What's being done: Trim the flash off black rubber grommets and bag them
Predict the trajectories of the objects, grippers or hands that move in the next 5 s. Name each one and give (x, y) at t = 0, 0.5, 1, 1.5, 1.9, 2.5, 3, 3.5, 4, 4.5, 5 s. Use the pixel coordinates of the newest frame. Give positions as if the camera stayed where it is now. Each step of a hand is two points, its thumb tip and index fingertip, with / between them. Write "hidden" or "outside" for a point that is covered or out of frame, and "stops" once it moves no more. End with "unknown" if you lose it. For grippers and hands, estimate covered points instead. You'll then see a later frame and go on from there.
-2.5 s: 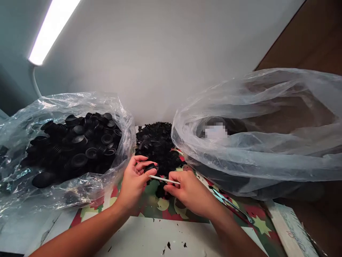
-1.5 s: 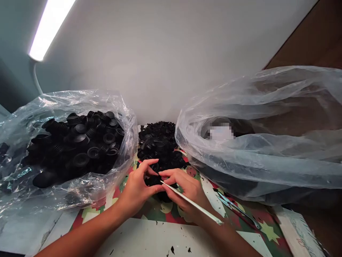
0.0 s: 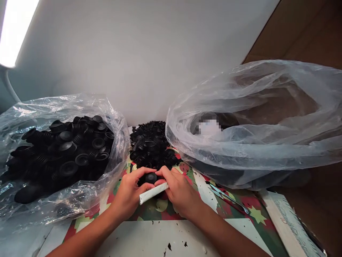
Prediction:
white-handled trimming tool: (155, 191) (162, 191) (151, 211) (175, 167) (177, 166) (167, 194) (156, 201) (153, 232) (164, 185) (178, 167) (176, 168)
black ribbed rubber grommet: (151, 178) (152, 182) (145, 171) (151, 176) (150, 176) (148, 177) (149, 183) (151, 184) (149, 175) (152, 175) (152, 176)
left hand: (155, 183)/(158, 175) (157, 182)/(158, 186) (145, 164)/(145, 172) (152, 174)/(155, 170) (145, 168)/(154, 170) (153, 183)/(149, 166) (156, 189)/(155, 185) (151, 173)/(146, 179) (149, 176)/(146, 172) (153, 176)/(152, 170) (153, 179)/(153, 171)
right hand: (165, 180)/(157, 182) (161, 181)/(167, 192) (154, 188)/(159, 203) (155, 173)/(158, 181) (156, 174)/(159, 185) (160, 176)/(158, 180) (154, 184)/(160, 194) (156, 196)/(160, 209) (158, 176)/(160, 185) (157, 173)/(158, 184) (156, 174)/(160, 186)

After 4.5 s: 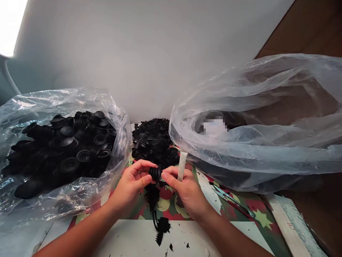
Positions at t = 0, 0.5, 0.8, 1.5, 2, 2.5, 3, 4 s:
white-handled trimming tool: (182, 167) (180, 167) (180, 170) (197, 207) (192, 208) (184, 215) (194, 206) (207, 173)
black ribbed rubber grommet: (155, 173) (154, 175) (152, 178) (147, 178) (146, 179) (146, 179) (126, 159) hidden
black ribbed rubber grommet: (164, 226) (164, 226) (164, 226) (164, 226) (164, 226) (164, 226) (164, 226) (167, 189)
left hand: (156, 175)/(155, 169) (156, 179)/(156, 170) (159, 183)/(156, 174) (153, 179)/(150, 181) (153, 179)/(149, 182) (155, 178)/(150, 180) (132, 159)/(130, 157) (159, 191)/(164, 186)
right hand: (160, 172)/(161, 183) (159, 174)/(162, 186) (157, 177)/(160, 188) (165, 182)/(161, 181) (163, 184)/(161, 190) (164, 181)/(155, 185) (171, 177)/(166, 182) (177, 159)/(180, 166)

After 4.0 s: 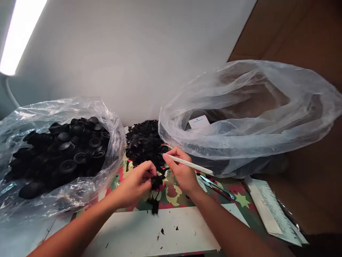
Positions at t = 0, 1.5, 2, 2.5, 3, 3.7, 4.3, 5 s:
white-handled trimming tool: (188, 164) (180, 167) (149, 184) (142, 175) (146, 178) (157, 185) (173, 167) (174, 169)
black ribbed rubber grommet: (156, 181) (149, 171) (146, 166) (142, 165) (144, 167) (145, 164) (147, 172) (149, 174)
left hand: (149, 184)/(153, 179) (146, 167)/(148, 166) (148, 174)/(145, 160) (144, 175)/(150, 165) (143, 172)/(144, 170) (143, 170)/(144, 160) (148, 178)/(147, 168) (148, 177)/(149, 169)
right hand: (163, 154)/(167, 160) (160, 168)/(161, 174) (150, 170)/(145, 160) (147, 168)/(146, 169) (150, 168)/(148, 172) (148, 172)/(160, 181) (150, 171)/(156, 181) (150, 173)/(157, 183)

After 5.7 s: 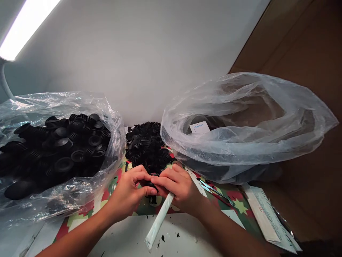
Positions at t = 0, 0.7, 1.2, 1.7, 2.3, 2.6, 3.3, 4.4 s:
white-handled trimming tool: (161, 218) (182, 155) (165, 174) (153, 185) (152, 209) (155, 192) (175, 168) (186, 173)
black ribbed rubber grommet: (150, 184) (152, 180) (152, 179) (149, 180) (142, 168) (141, 171) (151, 174) (74, 122)
left hand: (158, 189)/(158, 189) (155, 184)/(160, 175) (156, 188)/(159, 174) (159, 189)/(154, 181) (141, 160)/(137, 167) (145, 171)/(141, 170) (160, 181)/(156, 168) (74, 125)/(81, 118)
right hand: (157, 182)/(152, 183) (167, 159)/(162, 169) (149, 183)/(157, 178) (159, 182)/(157, 188) (155, 187)/(159, 199) (153, 181)/(159, 191) (155, 176)/(158, 182) (166, 172)/(182, 185)

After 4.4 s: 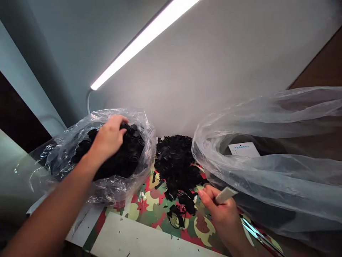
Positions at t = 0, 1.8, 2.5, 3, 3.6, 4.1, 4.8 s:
white-handled trimming tool: (224, 196) (211, 178) (211, 179) (215, 196) (201, 205) (196, 210) (210, 202)
black ribbed rubber grommet: hidden hidden (170, 179) (176, 173) (174, 177) (173, 179) (176, 177)
right hand: (198, 188)/(217, 208) (202, 173)/(192, 184) (201, 174)/(190, 185) (191, 174)/(184, 173) (185, 184)/(182, 186) (184, 182)/(178, 183) (196, 179)/(187, 174)

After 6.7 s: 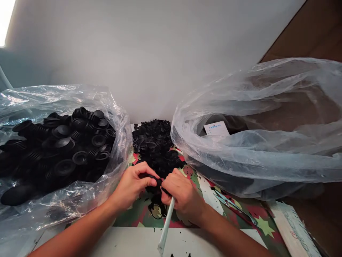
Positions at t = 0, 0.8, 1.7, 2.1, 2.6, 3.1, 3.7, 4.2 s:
white-handled trimming tool: (167, 222) (186, 175) (196, 215) (195, 219) (185, 222) (200, 206) (200, 217) (208, 190)
black ribbed rubber grommet: (158, 184) (157, 179) (154, 184) (151, 184) (151, 185) (156, 184) (155, 183) (155, 180)
left hand: (156, 179)/(156, 179) (160, 184)/(157, 177) (161, 187)/(159, 187) (158, 189)/(158, 190) (158, 189)/(158, 190) (161, 188)/(157, 183) (160, 185)/(157, 184) (159, 186)/(162, 176)
right hand: (167, 184)/(169, 199) (160, 177)/(165, 189) (166, 187)/(164, 191) (162, 190)/(161, 196) (162, 189)/(158, 199) (168, 180)/(168, 187) (165, 187)/(164, 195) (173, 171)/(173, 179)

